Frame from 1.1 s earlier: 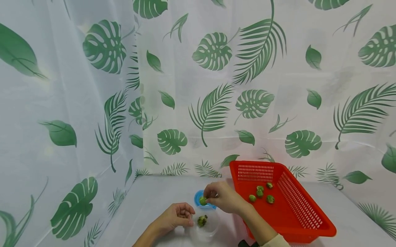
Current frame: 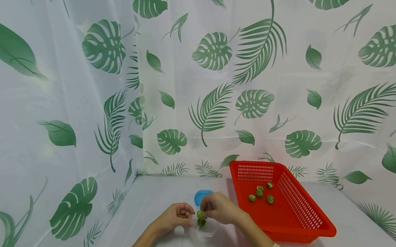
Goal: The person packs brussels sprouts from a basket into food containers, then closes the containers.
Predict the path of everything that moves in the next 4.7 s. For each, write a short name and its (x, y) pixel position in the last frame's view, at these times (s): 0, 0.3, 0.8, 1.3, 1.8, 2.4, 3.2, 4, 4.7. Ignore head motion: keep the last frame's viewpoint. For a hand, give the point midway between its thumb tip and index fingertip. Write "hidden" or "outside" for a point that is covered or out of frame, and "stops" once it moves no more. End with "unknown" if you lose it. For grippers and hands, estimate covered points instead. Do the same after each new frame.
green brussels sprout: (200, 214) (199, 218) (199, 222) (198, 226) stops
right hand: (208, 213) (207, 216) (207, 220) (205, 225) (206, 224) (205, 224) (206, 224) (205, 215) (208, 201)

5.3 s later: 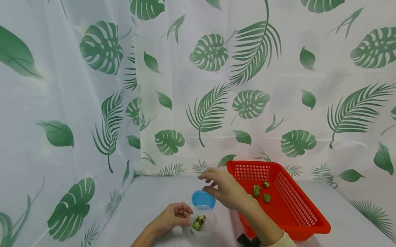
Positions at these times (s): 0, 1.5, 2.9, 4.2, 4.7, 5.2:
right hand: (207, 184) (231, 154) (250, 160) (251, 180) (252, 188) (253, 191)

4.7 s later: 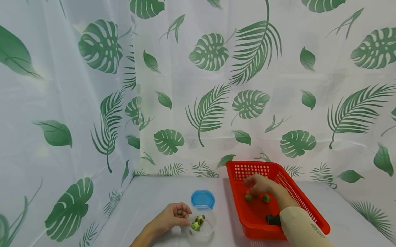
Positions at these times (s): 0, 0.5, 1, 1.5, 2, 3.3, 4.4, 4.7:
right hand: (251, 189) (252, 192) (253, 194) (255, 196) (254, 198) (255, 199) (254, 193) (252, 189)

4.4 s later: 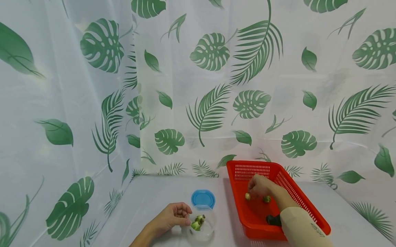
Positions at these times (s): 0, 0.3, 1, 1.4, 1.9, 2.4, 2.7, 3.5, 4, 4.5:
pale green brussels sprout: (247, 196) (246, 191) (244, 176) (242, 169) (233, 162) (226, 161) (223, 162) (212, 168) (208, 170) (204, 177)
right hand: (254, 194) (252, 189) (251, 175) (250, 168) (242, 161) (236, 160) (232, 161) (223, 166) (219, 169) (214, 176)

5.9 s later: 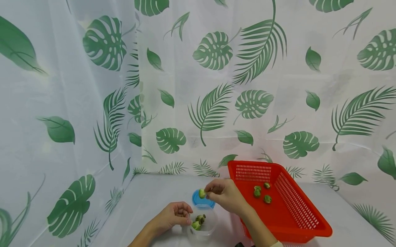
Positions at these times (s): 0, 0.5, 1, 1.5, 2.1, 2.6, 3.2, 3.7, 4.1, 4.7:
pale green brussels sprout: (202, 193) (203, 198) (202, 203) (202, 211) (202, 221) (202, 226) (201, 227) stops
right hand: (212, 192) (212, 196) (211, 201) (211, 209) (211, 218) (211, 222) (209, 224) stops

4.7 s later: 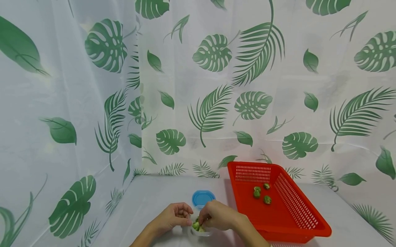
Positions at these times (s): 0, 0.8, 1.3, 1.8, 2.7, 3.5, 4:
right hand: (208, 226) (206, 223) (209, 207) (212, 197) (216, 173) (227, 162) (233, 161)

